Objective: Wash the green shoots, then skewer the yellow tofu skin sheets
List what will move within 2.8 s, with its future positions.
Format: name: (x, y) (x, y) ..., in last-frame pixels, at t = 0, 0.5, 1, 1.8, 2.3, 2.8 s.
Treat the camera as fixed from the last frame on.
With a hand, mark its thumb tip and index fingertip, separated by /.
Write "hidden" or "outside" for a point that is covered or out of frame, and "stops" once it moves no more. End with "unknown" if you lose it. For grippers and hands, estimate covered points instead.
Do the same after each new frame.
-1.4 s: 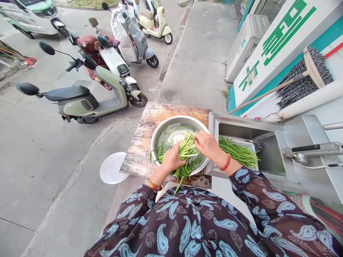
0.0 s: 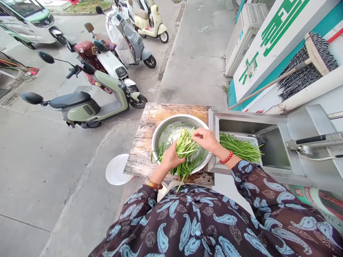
right hand: (192, 137)/(193, 140) (193, 133)/(192, 137) (190, 135)/(189, 139) (200, 102)/(206, 96) (189, 133)/(187, 131) (179, 137)/(182, 138)

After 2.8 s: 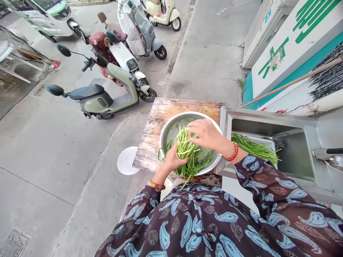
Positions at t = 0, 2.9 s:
large bunch of green shoots: (187, 151) (178, 144)
left hand: (187, 158)/(183, 141) (178, 138)/(174, 130)

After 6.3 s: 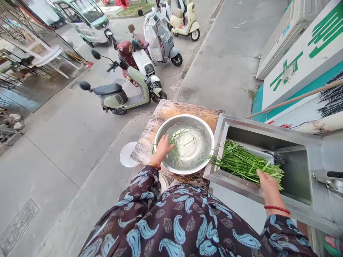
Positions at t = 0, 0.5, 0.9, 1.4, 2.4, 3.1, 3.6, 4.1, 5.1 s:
small handful of green shoots: (174, 143) (170, 139) (162, 116) (180, 136) (173, 121) (184, 153) (251, 151) hidden hidden
left hand: (175, 146)/(170, 136) (174, 143)/(172, 143) (162, 123)/(160, 125) (171, 146)/(171, 144) (168, 126)/(167, 128) (177, 158)/(173, 156) (263, 158)/(259, 163) (272, 173)/(270, 169) (249, 168)/(246, 161)

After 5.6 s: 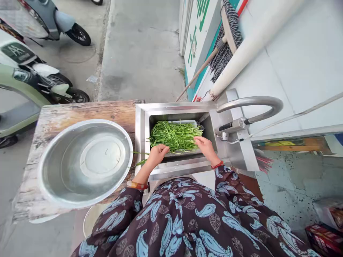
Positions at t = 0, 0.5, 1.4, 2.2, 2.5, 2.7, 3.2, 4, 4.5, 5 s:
left hand: (168, 148)/(169, 153) (177, 146)/(176, 145) (180, 140)/(178, 141) (176, 139)/(173, 140) (178, 140)/(175, 140) (177, 140)/(175, 141) (177, 140)/(175, 141) (175, 142)/(174, 142) (172, 144)/(172, 141) (174, 126)/(174, 121)
right hand: (196, 140)/(192, 139) (210, 140)/(209, 134) (209, 139)/(206, 137) (216, 134)/(210, 134) (216, 135)/(211, 134) (219, 132)/(213, 132) (206, 140)/(206, 143) (201, 134)/(198, 133) (189, 126)/(187, 126) (188, 146)/(186, 147)

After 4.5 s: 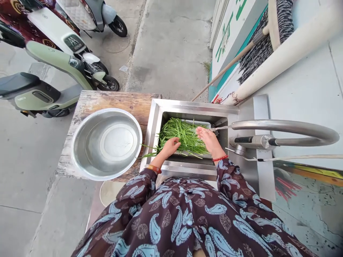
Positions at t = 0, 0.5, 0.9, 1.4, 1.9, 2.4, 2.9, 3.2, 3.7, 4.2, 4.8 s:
large bunch of green shoots: (183, 137) (183, 137) (187, 136) (190, 137) (183, 134) (171, 135) (183, 129) (188, 131) (192, 147) (191, 146) (196, 149)
white rectangular tray: (188, 138) (191, 135) (190, 136) (191, 135) (183, 135) (172, 135) (182, 128) (186, 128) (189, 145) (188, 145) (194, 148)
left hand: (180, 144)/(180, 140) (185, 125)/(187, 119) (187, 127)/(188, 120) (190, 123)/(186, 119) (187, 113)/(180, 107) (165, 113)/(156, 109) (176, 107)/(169, 104) (180, 106)/(172, 104) (195, 125)/(188, 119) (190, 122)/(184, 120) (198, 127)/(194, 122)
right hand: (201, 130)/(198, 129) (196, 148)/(194, 149) (196, 146)/(193, 146) (197, 148)/(197, 148) (193, 149)/(193, 152) (188, 148)/(191, 151) (201, 141)/(201, 145) (204, 144)/(203, 147) (202, 165)/(201, 169) (200, 166)/(199, 167) (204, 167)/(202, 169)

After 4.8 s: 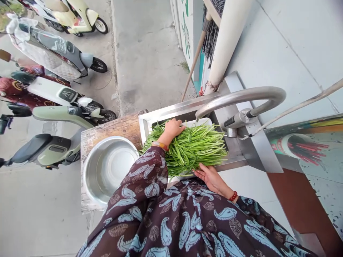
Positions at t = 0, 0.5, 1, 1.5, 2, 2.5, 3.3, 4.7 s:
large bunch of green shoots: (189, 148) (196, 144) (190, 144) (166, 148) (173, 152) (176, 160) (180, 163) (178, 162)
white rectangular tray: (188, 148) (194, 143) (189, 143) (168, 147) (173, 150) (178, 159) stops
left hand: (185, 127)/(181, 124) (191, 125)/(186, 122) (182, 127)/(178, 123) (156, 130)/(149, 126) (162, 136)/(156, 132) (161, 143)/(157, 145) (164, 147)/(161, 149) (164, 147)/(160, 151)
right hand: (200, 163)/(200, 165) (203, 161)/(201, 162) (200, 158)/(200, 159) (180, 162)/(180, 162) (187, 166)/(187, 166) (193, 175)/(190, 176) (194, 131)/(189, 132) (197, 131)/(192, 133)

